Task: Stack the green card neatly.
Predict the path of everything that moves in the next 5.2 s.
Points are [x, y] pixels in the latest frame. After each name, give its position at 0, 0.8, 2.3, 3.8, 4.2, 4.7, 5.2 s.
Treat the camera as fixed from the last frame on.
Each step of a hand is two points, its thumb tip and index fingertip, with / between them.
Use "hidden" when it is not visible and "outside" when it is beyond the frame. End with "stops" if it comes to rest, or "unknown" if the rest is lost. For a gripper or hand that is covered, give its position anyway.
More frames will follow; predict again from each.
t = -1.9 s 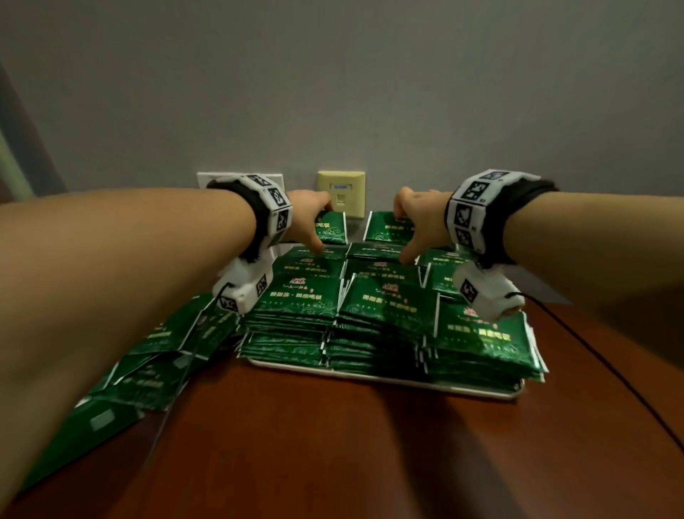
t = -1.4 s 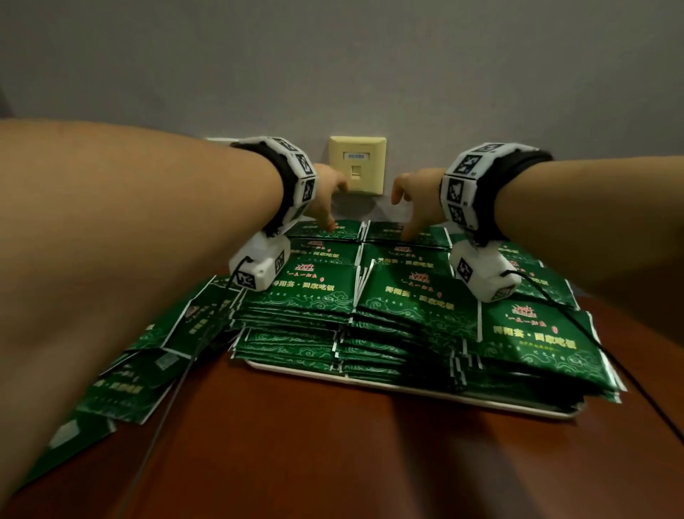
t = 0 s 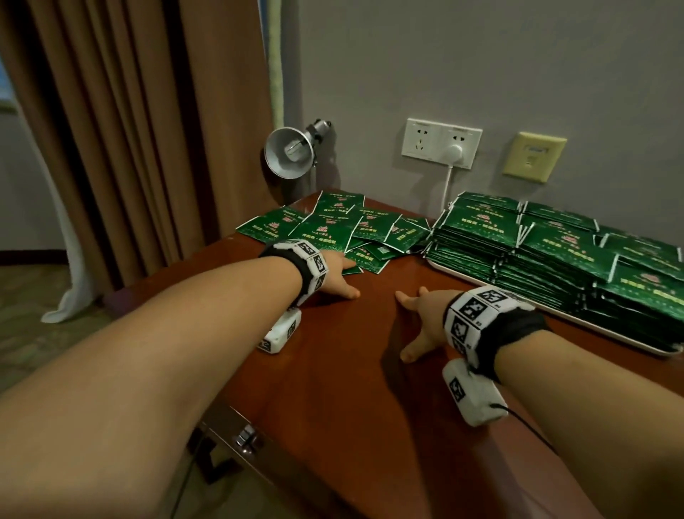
green packet: hidden [337, 310] [424, 391] [407, 401] [433, 400] [431, 392] [437, 340]
green packet: [326, 228] [367, 280] [509, 398] [551, 424] [527, 418] [544, 422] [557, 396]
left hand: [360, 292]/[352, 258] [368, 379]/[383, 323] [381, 418]/[467, 401] [426, 377]/[434, 348] [434, 435]/[448, 400] [442, 448]/[441, 358] [441, 395]/[451, 311]
right hand: [402, 358]/[398, 288] [412, 365]/[416, 311] [468, 442]/[495, 389] [549, 403]/[554, 405] [529, 456]/[523, 382] [523, 458]/[537, 389] [548, 448]/[552, 362]

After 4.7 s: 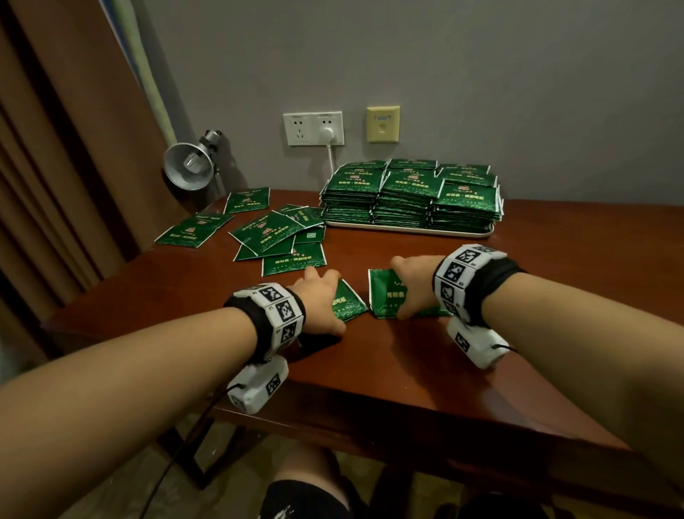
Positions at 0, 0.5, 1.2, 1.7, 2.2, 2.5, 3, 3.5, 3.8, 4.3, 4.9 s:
green packet: [335, 304] [327, 266] [362, 154] [366, 164] stops
green packet: [404, 293] [405, 273] [438, 158] [408, 161] [411, 163] stops
green packet: hidden hidden [269, 249] [269, 249] [269, 249] [269, 249] [269, 249] [291, 256] [324, 260] [393, 289] [407, 304]
green packet: [294, 259] [294, 259] [294, 259] [294, 259] [294, 259] [294, 259] [297, 259] [318, 269] [352, 281] [425, 314] [424, 336]
left hand: [343, 332]/[335, 279] [334, 298]/[331, 243] [363, 178]/[366, 141] [362, 174]/[374, 149] [351, 171]/[357, 144] [307, 251]/[307, 227] [298, 289]/[301, 261] [317, 310]/[322, 277] [349, 325]/[356, 289] [414, 363]/[431, 335] [360, 323]/[389, 307]
right hand: [395, 319]/[400, 277] [406, 305]/[402, 255] [434, 182]/[445, 148] [409, 174]/[411, 154] [388, 180]/[388, 161] [352, 248]/[347, 227] [323, 283]/[314, 276] [343, 301]/[329, 286] [380, 320]/[361, 297] [444, 351]/[457, 346] [446, 345]/[454, 303]

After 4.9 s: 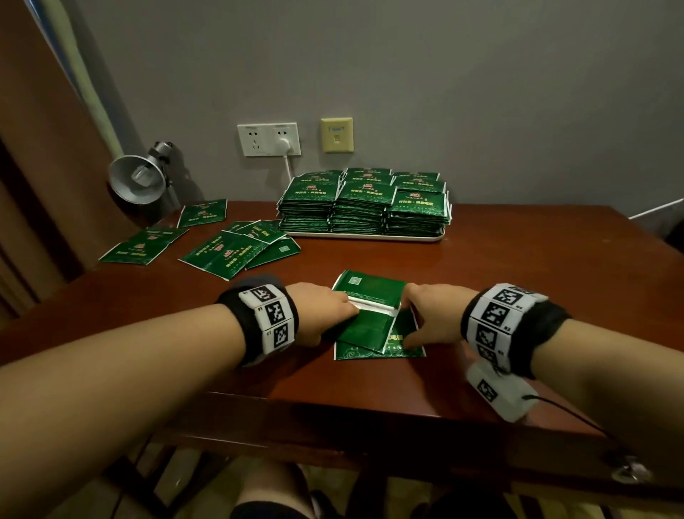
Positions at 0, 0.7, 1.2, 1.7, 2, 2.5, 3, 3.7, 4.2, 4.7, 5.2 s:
green packet: [366, 309] [319, 319] [317, 321] [310, 317] [322, 311] [312, 317] [314, 311] [353, 218] [404, 154] [409, 163] [412, 170]
green packet: [382, 340] [376, 323] [371, 322] [374, 296] [390, 302] [389, 312] [383, 304] [430, 230] [438, 169] [420, 179] [414, 178]
left hand: [318, 332]/[347, 314] [311, 307]/[316, 286] [294, 330]/[333, 300] [335, 320]/[304, 299] [318, 336]/[331, 309] [314, 339]/[321, 291] [320, 346]/[328, 279] [354, 244]/[359, 197] [400, 173]/[402, 143] [413, 174]/[420, 152] [389, 154]/[385, 143]
right hand: [401, 347]/[408, 306] [381, 356]/[378, 286] [378, 340]/[382, 296] [367, 292]/[385, 270] [385, 299]/[392, 270] [382, 334]/[389, 291] [388, 348]/[379, 283] [430, 263]/[434, 213] [442, 190]/[451, 159] [422, 194]/[426, 169] [412, 186]/[415, 166]

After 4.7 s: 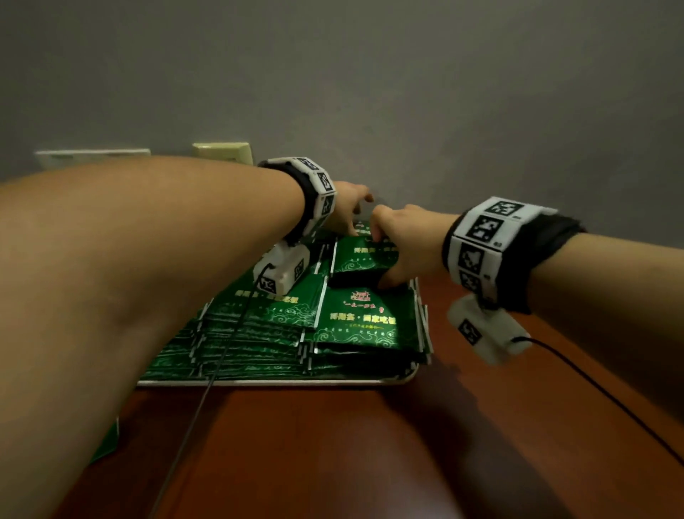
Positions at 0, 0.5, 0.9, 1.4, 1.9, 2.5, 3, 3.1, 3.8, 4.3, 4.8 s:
green packet: [50, 456] [50, 456] [50, 456] [50, 456] [28, 465] outside outside outside outside outside outside
left hand: [358, 237]/[366, 197] [311, 213]/[305, 189] [124, 359]/[151, 311] outside outside outside outside outside outside outside outside
right hand: [374, 286]/[379, 238] [355, 279]/[359, 234] [274, 375]/[264, 315] outside/[24, 471] outside/[75, 475] outside outside outside outside outside outside

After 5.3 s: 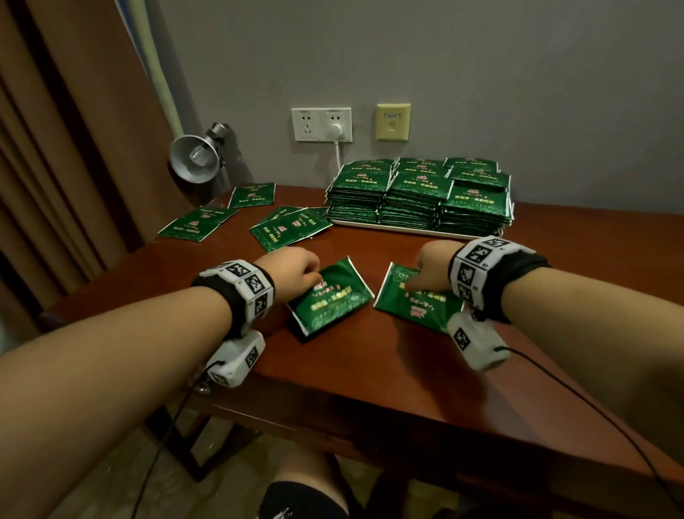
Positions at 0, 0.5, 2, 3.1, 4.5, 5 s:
green packet: [329, 296] [348, 285] [345, 303] [344, 247] [368, 176] [362, 176]
green packet: [419, 297] [414, 305] [432, 325] [438, 310] [418, 166] [420, 168]
left hand: [321, 274]/[313, 283] [342, 262]/[339, 266] [348, 323]/[350, 281] [348, 277]/[347, 217] [365, 198]/[376, 151] [285, 248]/[284, 217]
right hand: [404, 281]/[434, 282] [353, 277]/[373, 276] [407, 335]/[418, 297] [447, 336]/[434, 289] [414, 170]/[406, 156] [351, 232]/[341, 208]

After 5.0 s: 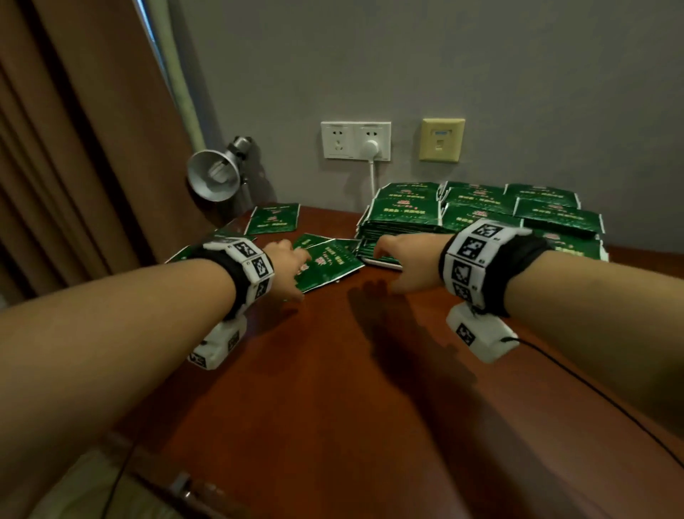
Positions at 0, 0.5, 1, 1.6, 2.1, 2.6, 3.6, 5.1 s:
green packet: [324, 264] [310, 266] [309, 277] [345, 365] [338, 364] [385, 345] [421, 373] [447, 376]
green packet: [310, 244] [310, 244] [310, 244] [310, 244] [323, 255] [319, 261] [335, 323] [332, 352]
left hand: [304, 298]/[305, 256] [310, 306]/[301, 271] [301, 319]/[304, 283] [328, 371]/[318, 318] [328, 288]/[311, 254] [330, 305]/[332, 276] [336, 363]/[301, 298] [349, 395]/[350, 333]
right hand: [388, 286]/[376, 252] [335, 297]/[325, 258] [339, 301]/[327, 279] [373, 402]/[372, 366] [320, 403]/[344, 333] [394, 374]/[383, 317] [414, 420]/[431, 341] [432, 414]/[458, 354]

